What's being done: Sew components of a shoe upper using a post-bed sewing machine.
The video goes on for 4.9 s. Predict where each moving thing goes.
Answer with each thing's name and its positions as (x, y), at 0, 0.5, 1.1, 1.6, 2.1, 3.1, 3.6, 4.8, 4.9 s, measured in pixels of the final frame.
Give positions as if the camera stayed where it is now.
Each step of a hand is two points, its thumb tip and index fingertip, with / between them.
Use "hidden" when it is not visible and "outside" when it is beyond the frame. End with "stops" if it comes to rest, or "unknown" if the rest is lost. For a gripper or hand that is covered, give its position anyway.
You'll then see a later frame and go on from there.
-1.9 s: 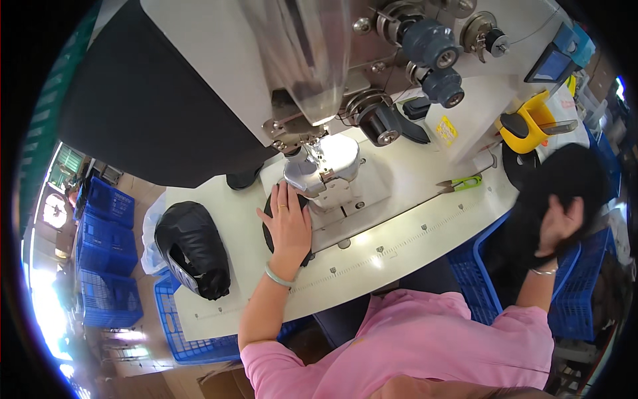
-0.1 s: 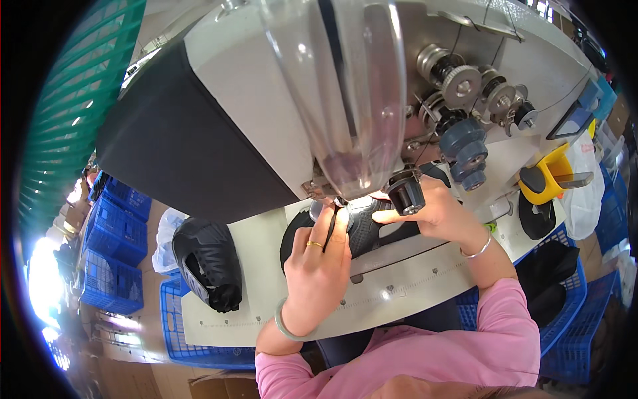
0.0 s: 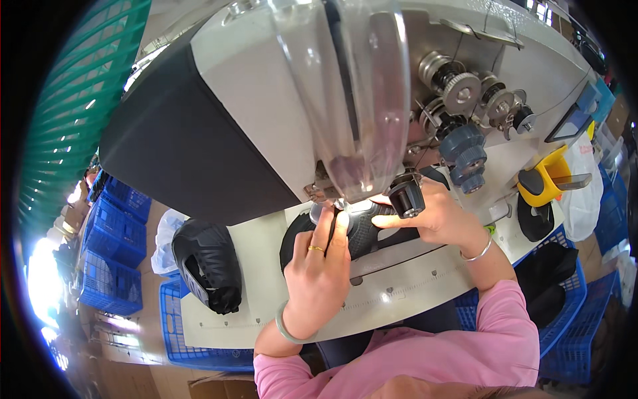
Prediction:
black shoe upper: (384, 221) (379, 224) (379, 212) (392, 210) (394, 211) (386, 211) (378, 201) (372, 205) (373, 204)
curved black toe strip: (329, 234) (323, 260) (326, 251) (328, 262) (333, 260) (359, 251) (364, 242) (368, 238) (369, 237)
left hand: (339, 243)/(344, 218) (329, 247)/(335, 227) (332, 241)/(336, 217) (324, 230)/(329, 209) (338, 238)/(336, 219) (322, 251)/(343, 226) (332, 240)/(342, 223) stops
right hand: (411, 220)/(376, 224) (402, 225)/(370, 223) (400, 210)/(372, 207) (371, 233)/(364, 207) (372, 227)/(359, 206) (382, 206)/(372, 197) (375, 233)/(363, 223) (375, 238)/(371, 226) (373, 236)/(369, 226)

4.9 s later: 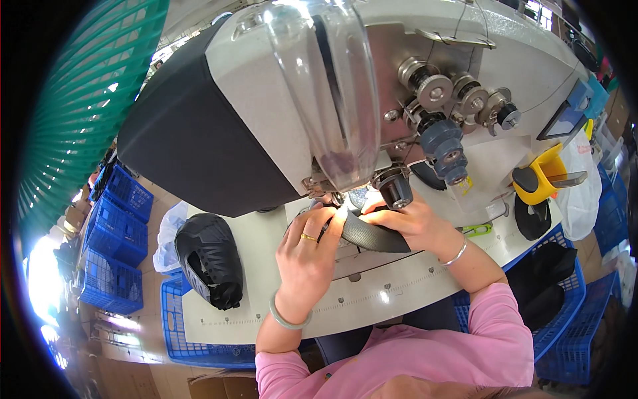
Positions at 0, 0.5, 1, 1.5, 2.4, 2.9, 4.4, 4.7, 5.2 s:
black shoe upper: (371, 201) (374, 201) (370, 202) (376, 200) (394, 198) (382, 200) (381, 200) (392, 206) (391, 204)
curved black toe strip: (367, 233) (352, 223) (361, 231) (348, 219) (356, 230) (349, 226) (350, 225) (354, 235) (360, 233)
left hand: (333, 235)/(340, 216) (325, 229)/(328, 214) (333, 235)/(340, 218) (327, 226)/(332, 211) (332, 238)/(341, 216) (336, 214)/(333, 205) (335, 216)/(333, 204) (329, 237)/(337, 222) (331, 237)/(342, 220)
right hand: (372, 233)/(367, 222) (374, 230)/(362, 221) (372, 230)/(362, 214) (369, 240)/(356, 223) (365, 243)/(354, 227) (359, 244)/(346, 219) (348, 248)/(346, 226) (362, 252)/(352, 234) (366, 246)/(358, 230)

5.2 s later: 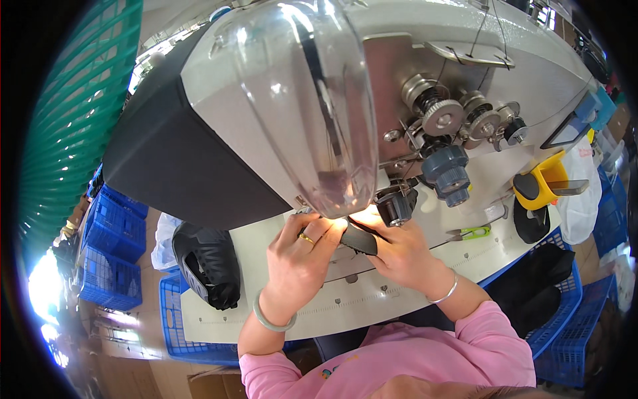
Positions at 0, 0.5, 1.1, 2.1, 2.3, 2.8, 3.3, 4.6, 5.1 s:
black shoe upper: (389, 207) (394, 207) (392, 207) (398, 200) (401, 200) (383, 201) (396, 208) (400, 201) (403, 200)
curved black toe strip: (357, 236) (356, 233) (351, 228) (351, 232) (349, 230) (342, 220) (346, 233) (346, 232) (346, 225)
left hand: (328, 240)/(340, 225) (326, 241)/(338, 225) (334, 222)/(335, 212) (318, 234)/(335, 216) (318, 235)/(336, 218) (328, 222)/(331, 210) (324, 234)/(333, 224) stops
right hand: (364, 249)/(355, 234) (363, 249)/(356, 235) (354, 252)/(346, 235) (365, 250)/(360, 235) (368, 251)/(363, 236) (343, 245)/(345, 229) (359, 250)/(355, 234) (373, 239)/(355, 224) (365, 243)/(356, 223)

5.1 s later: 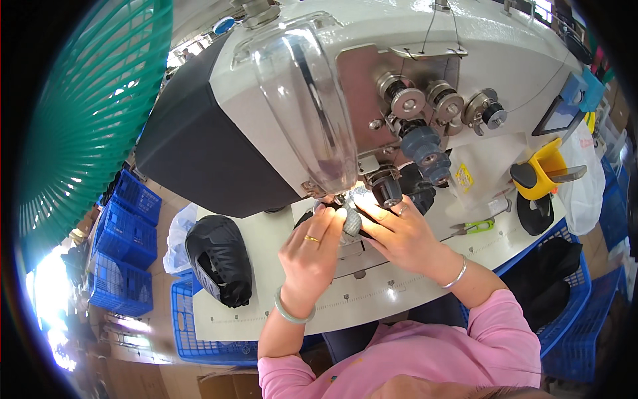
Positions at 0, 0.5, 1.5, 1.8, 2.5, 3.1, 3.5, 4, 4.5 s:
black shoe upper: (404, 195) (404, 196) (409, 199) (404, 200) (403, 200) (404, 199) (400, 198) (377, 205) (348, 203)
curved black toe strip: (351, 220) (351, 223) (348, 216) (343, 213) (342, 208) (339, 203) (340, 208) (334, 202) (323, 211)
left hand: (332, 232)/(340, 218) (330, 230)/(339, 217) (335, 232)/(341, 219) (330, 227)/(336, 214) (334, 223)/(335, 214) (329, 217)/(333, 208) (330, 214)/(335, 206) (335, 217)/(337, 207) (307, 190)/(306, 189)
right hand: (370, 238)/(360, 218) (368, 240)/(359, 221) (370, 226)/(363, 196) (362, 228)/(359, 196) (365, 226)/(356, 195) (360, 219)/(357, 195) (362, 205)/(376, 186) (357, 196)/(367, 187) (370, 217)/(365, 198)

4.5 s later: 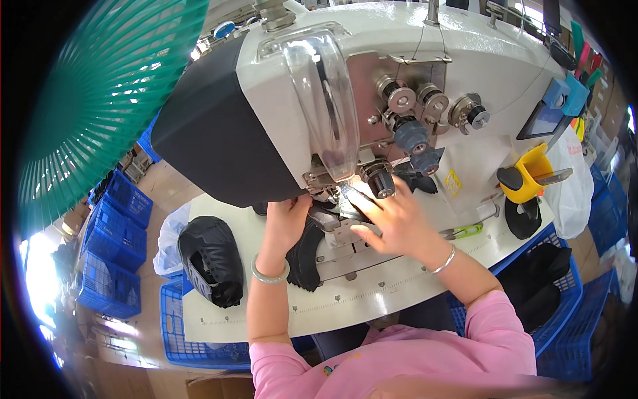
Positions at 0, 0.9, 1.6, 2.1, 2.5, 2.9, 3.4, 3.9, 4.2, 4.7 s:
black shoe upper: (344, 204) (338, 199) (286, 259) (363, 294) (367, 292) (361, 295) (337, 297) (216, 257) stops
curved black toe strip: (319, 211) (319, 202) (281, 227) (353, 248) (349, 248) (344, 251) (316, 249) hidden hidden hidden
black shoe upper: (522, 216) (522, 216) (522, 216) (522, 216) (522, 216) (522, 216) (522, 216) (522, 216) (522, 216) (535, 248)
left hand: (304, 191)/(304, 190) (309, 186)/(310, 180) (275, 224)/(255, 219) (339, 242)/(346, 262) (346, 258)/(352, 255) (322, 264)/(347, 249) (302, 270)/(296, 254) (182, 226)/(175, 225) (182, 218)/(173, 205) (269, 240)/(265, 223)
right hand: (365, 218)/(361, 200) (373, 196)/(367, 186) (321, 234)/(311, 216) (360, 244)/(351, 254) (358, 237)/(361, 259) (354, 241)/(361, 260) (357, 249)/(345, 251) (459, 262)/(455, 257) (546, 205)/(551, 200) (564, 227)/(563, 225)

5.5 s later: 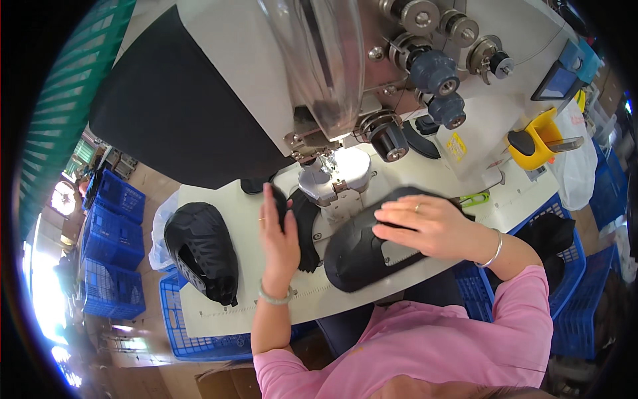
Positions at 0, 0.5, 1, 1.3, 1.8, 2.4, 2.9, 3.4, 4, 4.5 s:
black shoe upper: (384, 239) (362, 205) (369, 207) (370, 205) (374, 194) (373, 195) (370, 183) (380, 180) (384, 180) (378, 188)
curved black toe strip: (280, 207) (319, 241) (316, 228) (313, 222) (319, 217) (313, 225) (316, 217) (317, 232) (325, 227) (343, 224)
left hand: (286, 212)/(268, 184) (327, 235)/(327, 200) (330, 220)/(336, 195) (329, 215)/(335, 190) (331, 215)/(338, 189) (326, 216)/(330, 199) (324, 205)/(330, 183) (317, 197)/(320, 180) (331, 205)/(327, 183) (311, 227)/(330, 196)
right hand: (400, 233)/(380, 228) (382, 208)/(363, 196) (394, 203)/(361, 195) (396, 196)/(360, 191) (397, 191)/(362, 188) (393, 191)/(361, 189) (390, 177)/(364, 172) (352, 210)/(348, 178) (352, 210)/(351, 177) (365, 195)/(361, 171)

